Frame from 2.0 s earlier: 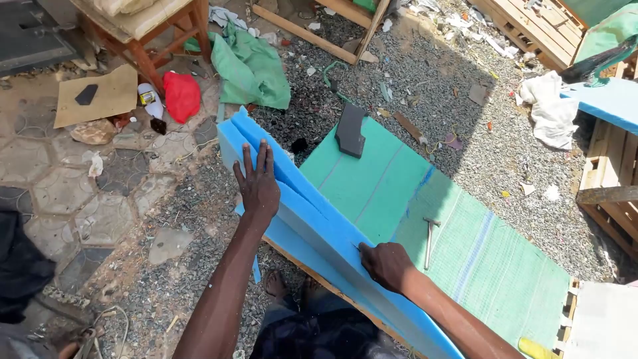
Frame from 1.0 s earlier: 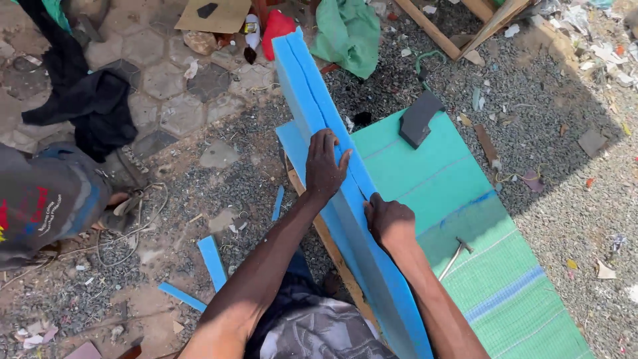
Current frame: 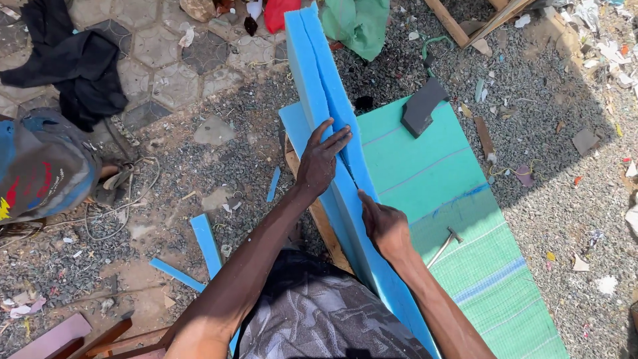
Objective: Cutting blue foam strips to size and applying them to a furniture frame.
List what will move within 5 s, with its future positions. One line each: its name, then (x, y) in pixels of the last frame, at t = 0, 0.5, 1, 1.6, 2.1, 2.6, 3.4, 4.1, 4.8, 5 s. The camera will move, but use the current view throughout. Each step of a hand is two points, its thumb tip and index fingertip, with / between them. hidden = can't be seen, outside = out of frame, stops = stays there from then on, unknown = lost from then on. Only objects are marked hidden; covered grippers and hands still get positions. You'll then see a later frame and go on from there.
thick blue foam slab: (351, 194) (355, 193) (361, 205) (361, 208) (374, 221) (382, 253) (383, 246) (383, 253) stops
long thin knife: (357, 186) (362, 198) (376, 227) hidden hidden (390, 251) (396, 267) (400, 288) (399, 291) hidden
left hand: (333, 151)/(351, 134) (336, 151)/(360, 134) (329, 152)/(362, 135) (334, 151)/(362, 134) (389, 222)/(383, 207) (391, 229)/(382, 219) (365, 223)/(387, 208) (365, 232)/(387, 212) (363, 226)/(387, 207) (363, 223)/(392, 212)
right hand: (369, 211)/(362, 195) (373, 220)/(365, 205) (386, 252)/(379, 243) (395, 271)/(392, 257) (396, 273)/(392, 256) (405, 272)/(393, 256) (411, 293)/(400, 275) (419, 315)/(404, 297) (422, 316)/(402, 298) (436, 330)/(414, 309)

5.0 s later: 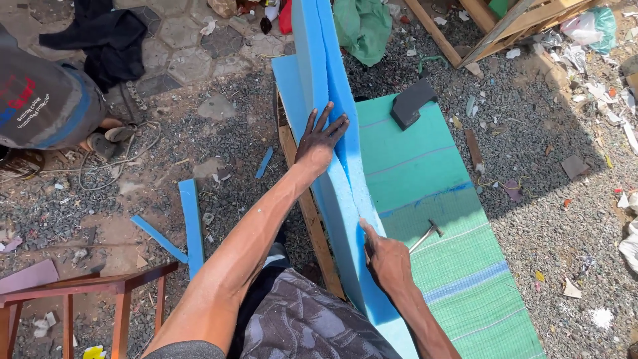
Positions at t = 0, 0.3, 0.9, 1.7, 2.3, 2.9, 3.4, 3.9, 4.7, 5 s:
thick blue foam slab: (337, 165) (338, 158) (339, 158) (331, 147) (327, 160) (345, 161) (342, 170) (340, 163) (341, 163) (339, 152)
long thin knife: hidden hidden hidden hidden hidden (359, 227) (360, 242) (367, 265) hidden hidden
left hand: (325, 134)/(349, 118) (327, 136)/(352, 121) (331, 137)/(347, 119) (365, 215)/(364, 199) (350, 217)/(354, 201) (354, 216)/(366, 197) (361, 217)/(365, 195) (349, 211)/(369, 201) stops
right hand: (385, 248)/(364, 220) (390, 264)/(367, 233) (379, 259)/(374, 235) (376, 256)/(372, 237) (365, 264)/(360, 244) (365, 254)/(361, 234) (365, 272)/(362, 250) (379, 295)/(371, 269) (379, 304)/(370, 279) (375, 305)/(374, 276)

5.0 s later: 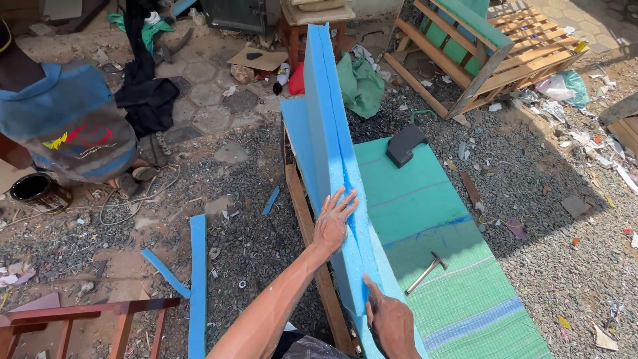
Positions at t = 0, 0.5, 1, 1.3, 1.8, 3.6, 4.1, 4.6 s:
thick blue foam slab: (333, 160) (332, 174) (332, 186) (336, 180) (345, 183) (340, 164) (332, 156) (325, 154)
long thin knife: hidden hidden (364, 296) (369, 311) (373, 327) (371, 347) (405, 324) (458, 290)
left hand: (344, 213)/(360, 199) (369, 256)/(363, 241) (365, 262)/(355, 252) (352, 267)/(365, 251) (351, 261)/(371, 244) (354, 254)/(373, 241) (360, 251)/(373, 237) (359, 256)/(363, 238)
right hand: (372, 304)/(369, 274) (373, 298)/(365, 277) (365, 303)/(373, 311) (370, 326)/(378, 331) (374, 340)/(379, 346) outside unknown

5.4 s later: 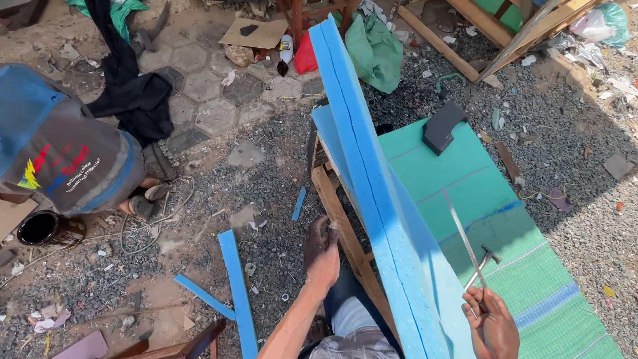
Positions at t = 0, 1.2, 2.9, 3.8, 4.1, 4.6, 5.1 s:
thick blue foam slab: (384, 209) (412, 106) (370, 100) (364, 69) (350, 63) (351, 69) (348, 69)
long thin knife: (467, 244) (491, 122) (414, 82) (418, 74) (397, 33) outside (329, 21)
left hand: (333, 226)/(330, 219) (386, 152)/(394, 147) outside outside/(317, 8) (325, 2)/(311, 13) (320, 9)/(309, 15) (319, 11)/(309, 14)
right hand: (490, 288)/(483, 286) (493, 123)/(489, 135) (413, 111)/(414, 121) (422, 92)/(415, 103) (401, 50)/(393, 61) (340, 17)/(342, 21) (342, 40)/(344, 38)

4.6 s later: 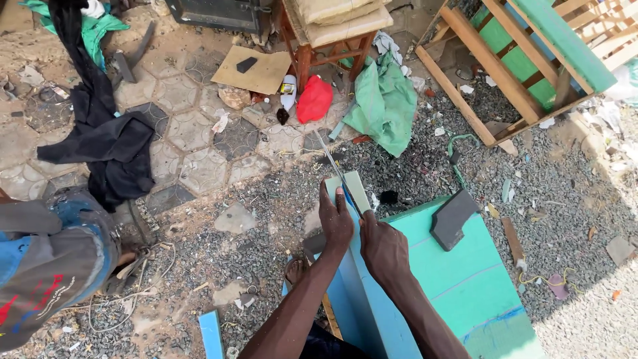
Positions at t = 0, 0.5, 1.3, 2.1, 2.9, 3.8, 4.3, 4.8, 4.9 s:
thick blue foam slab: (371, 284) (367, 282) (362, 291) (363, 296) (369, 315) (376, 342) stops
long thin knife: (341, 177) (348, 198) (354, 236) (354, 242) (375, 294) (374, 294) (387, 318) (392, 330) (386, 315)
left hand: (337, 188)/(322, 179) (336, 190)/(322, 176) (331, 193)/(333, 183) (332, 198)/(347, 183) (344, 212)/(335, 188) (373, 284)/(377, 268) (365, 272)/(381, 257) (358, 276)/(378, 265) (358, 274)/(377, 260)
right hand: (364, 223)/(366, 219) (362, 238)/(364, 223) (362, 259)/(367, 259) (365, 269)/(364, 256) (379, 311)/(385, 309) (384, 316)/(383, 298) (395, 340)/(394, 323) (395, 353)/(400, 347) (389, 338)/(390, 323)

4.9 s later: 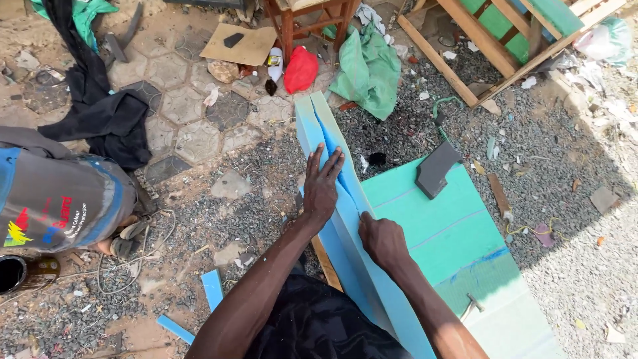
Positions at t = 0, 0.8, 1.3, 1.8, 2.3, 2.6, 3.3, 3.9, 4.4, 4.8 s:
thick blue foam slab: (354, 229) (358, 252) (351, 260) (376, 274) (376, 278) (379, 284) (377, 299) (379, 287) (368, 296) (369, 306)
long thin knife: (359, 211) (372, 243) (362, 244) (383, 260) (383, 273) (402, 305) (414, 350) (420, 341) (408, 348) (403, 351)
left hand: (331, 173)/(345, 155) (364, 220)/(358, 217) (352, 224)/(360, 217) (359, 223)/(371, 214) (356, 225)/(366, 214) (359, 228)/(368, 216) (346, 229)/(368, 219) (304, 274)/(304, 282) (348, 318)/(358, 349) (403, 339)/outside
right hand: (362, 229)/(364, 220) (372, 255)/(379, 255) (366, 255)/(371, 255) (391, 286)/(393, 273) (391, 290)/(390, 276) (411, 328)/(413, 311) outside outside outside outside

